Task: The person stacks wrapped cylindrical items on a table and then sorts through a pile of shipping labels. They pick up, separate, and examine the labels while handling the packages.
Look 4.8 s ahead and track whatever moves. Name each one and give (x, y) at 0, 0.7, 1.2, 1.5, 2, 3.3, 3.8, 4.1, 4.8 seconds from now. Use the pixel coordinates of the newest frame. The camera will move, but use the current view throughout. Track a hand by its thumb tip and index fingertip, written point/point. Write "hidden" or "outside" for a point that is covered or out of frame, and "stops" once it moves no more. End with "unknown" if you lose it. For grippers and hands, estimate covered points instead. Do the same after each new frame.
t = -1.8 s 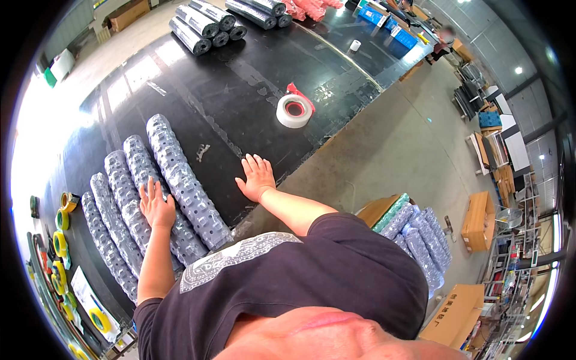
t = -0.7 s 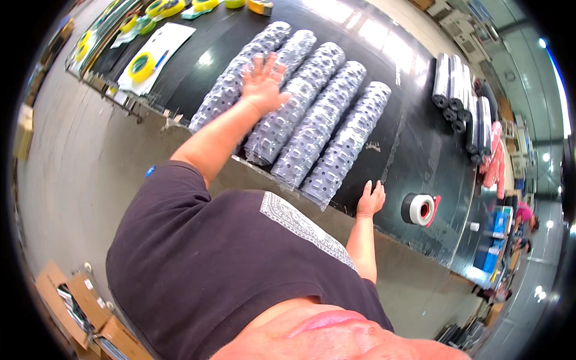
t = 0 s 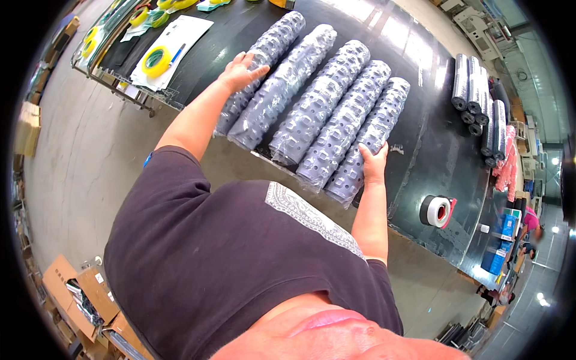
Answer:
wrapped grey mat roll: (256, 70) (258, 62) (284, 69) stops
wrapped grey mat roll: (282, 85) (280, 84) (305, 79) stops
wrapped grey mat roll: (320, 101) (311, 94) (331, 93) stops
wrapped grey mat roll: (347, 124) (337, 115) (347, 106) stops
wrapped grey mat roll: (372, 137) (364, 131) (369, 127) (366, 121) stops
wrapped grey mat roll: hidden hidden hidden (333, 352) (333, 352) (435, 242) (388, 138) (380, 129) (382, 99)
wrapped grey mat roll: hidden hidden hidden (322, 347) (322, 347) (417, 265) (401, 152) (407, 148) (407, 148)
wrapped grey mat roll: hidden hidden hidden (353, 318) (353, 318) (353, 318) (353, 318) (353, 318) (354, 302)
left hand: (268, 73)/(249, 52) (269, 72)/(240, 54) (332, 139)/(343, 114) (353, 144)/(370, 125) (353, 315)/(362, 323) (399, 257)/(408, 233) (377, 189)/(390, 165) (381, 181)/(388, 159) (330, 299)/(345, 284)
right hand: (360, 145)/(381, 138) (355, 137)/(373, 131) (341, 162)/(366, 151) (330, 268)/(334, 267) (313, 338)/(312, 332) (404, 274)/(418, 268) (386, 180)/(407, 167) (355, 257)/(362, 255) (336, 343)/(328, 337)

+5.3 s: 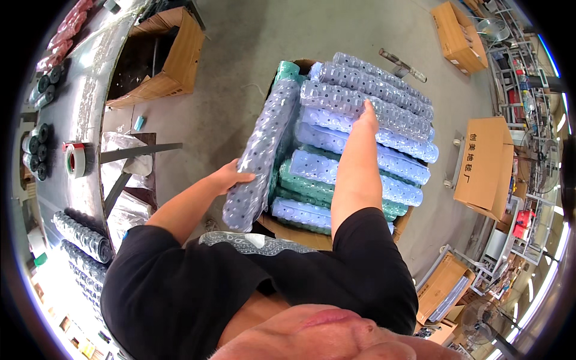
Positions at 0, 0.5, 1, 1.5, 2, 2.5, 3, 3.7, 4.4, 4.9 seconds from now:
wrapped grey mat roll: (262, 151) (144, 163) (68, 229) (80, 226) stops
wrapped grey mat roll: (366, 108) (370, 120) (109, 160) (69, 207) (66, 212) hidden hidden hidden (76, 196) (76, 196)
wrapped grey mat roll: (383, 75) (383, 75) (383, 75) (383, 75) (383, 75) (383, 75) (366, 82) (217, 58) hidden (84, 94)
wrapped grey mat roll: (376, 88) (376, 88) (376, 88) (376, 88) (376, 88) (359, 103) (352, 119) (246, 100) (69, 79) (105, 58)
white tape roll with red dispenser: (75, 159) (75, 159) (75, 159) (75, 159) (75, 159) (75, 159) (75, 159) (75, 159) (75, 159) (83, 150)
left hand: (256, 177)/(250, 163) (172, 217)/(156, 194) (75, 217)/(73, 221) (95, 256)/(86, 251) (73, 209)/(63, 201) (171, 99)/(177, 78) (318, 85)/(328, 69) (172, 110)/(186, 96) (85, 150)/(74, 144) (106, 138)/(92, 134)
right hand: (369, 99)/(365, 112) (372, 109)/(370, 109) (130, 161)/(129, 137) (77, 214)/(71, 194) (152, 126)/(166, 112) (332, 79)/(340, 106) (326, 105)/(337, 114) (211, 130)/(231, 118) (82, 87)/(89, 69) (108, 71)/(123, 38)

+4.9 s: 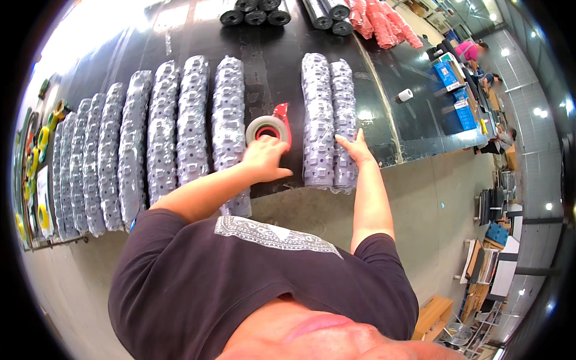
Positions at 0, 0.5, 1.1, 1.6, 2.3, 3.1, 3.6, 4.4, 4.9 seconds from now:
wrapped grey mat roll: (318, 120) (311, 117) (250, 147) (249, 110) (249, 110) hidden hidden hidden hidden
wrapped grey mat roll: (344, 124) (339, 121) (279, 143) (288, 98) (253, 111) hidden hidden hidden hidden
white tape roll with red dispenser: (267, 133) (251, 125) (288, 70) (336, 97) stops
left hand: (286, 175)/(285, 148) (266, 141)/(258, 118) (306, 104)/(316, 82) (345, 113)/(347, 106) (135, 278)/(120, 263) (84, 269)/(78, 259) (50, 241)/(47, 237) (43, 219)/(41, 215) (42, 217)/(41, 214)
right hand: (334, 137)/(358, 130) (323, 114)/(334, 101) (264, 113)/(277, 96) (287, 180)/(292, 146) (214, 125)/(225, 108) (66, 195)/(62, 176) (67, 197)/(66, 180) (67, 202)/(70, 186) (72, 198)/(72, 185)

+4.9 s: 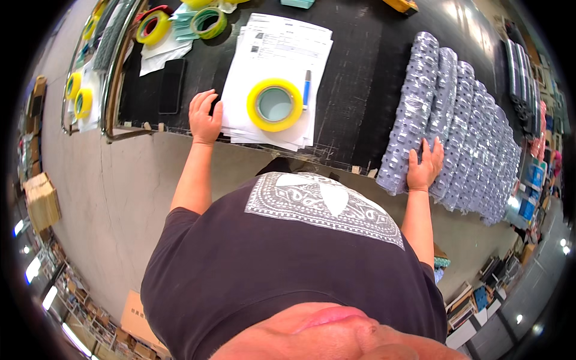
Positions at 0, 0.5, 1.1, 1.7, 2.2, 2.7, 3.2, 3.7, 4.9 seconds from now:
right hand: (410, 151)/(424, 141) (412, 151)/(424, 140) (414, 151)/(424, 141) (414, 152)/(424, 141) (413, 151)/(423, 141) (414, 152)/(423, 141) (412, 153)/(421, 142) (407, 144)/(418, 139) (354, 265)/(354, 263)

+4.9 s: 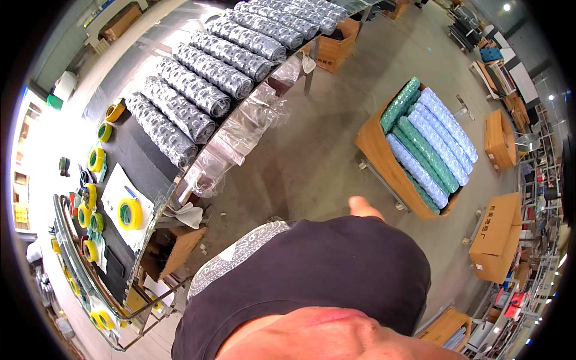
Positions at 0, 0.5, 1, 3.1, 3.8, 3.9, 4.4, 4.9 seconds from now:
wrapped grey mat roll: (247, 39) (247, 39) (247, 39) (247, 39) (247, 39) (247, 39) (230, 64) (227, 59)
left hand: (201, 276)/(201, 277) (85, 283)/(73, 265) outside unknown
right hand: (351, 202)/(351, 201) (332, 238)/(336, 231) (360, 276)/(362, 277) (324, 205)/(323, 196) (281, 38)/(276, 33) (258, 28)/(253, 25) (202, 30)/(193, 31) (196, 32)/(195, 34)

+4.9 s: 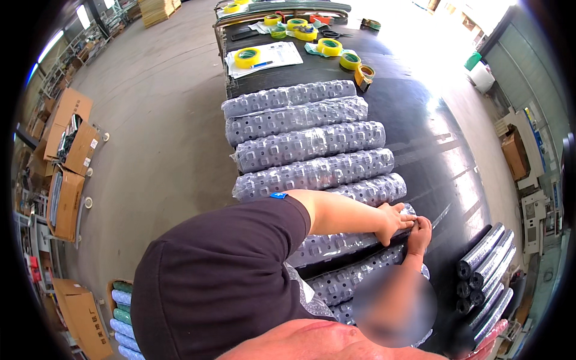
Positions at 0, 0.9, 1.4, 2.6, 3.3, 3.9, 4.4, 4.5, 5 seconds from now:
wrapped grey mat roll: (347, 241) (353, 243) (326, 238) hidden hidden hidden hidden hidden hidden
yellow tape roll: (296, 25) (296, 25) (296, 25) (296, 25) (302, 28) (303, 29) (304, 15) (305, 15) (300, 19)
left hand: (384, 243)/(411, 223) (392, 243)/(403, 226) (361, 216)/(386, 207) (229, 25)/(237, 21) (295, 32)/(301, 31) (294, 34)/(299, 33) (300, 13)/(303, 18) (300, 16)/(303, 18) (297, 25)/(303, 22)
right hand: (417, 221)/(417, 218) (419, 219)/(417, 216) (411, 217)/(423, 212) (287, 54)/(296, 49) (315, 34)/(323, 36) (313, 32)/(320, 34) (310, 29)/(316, 31) (312, 29)/(318, 31) (313, 36)/(323, 37)

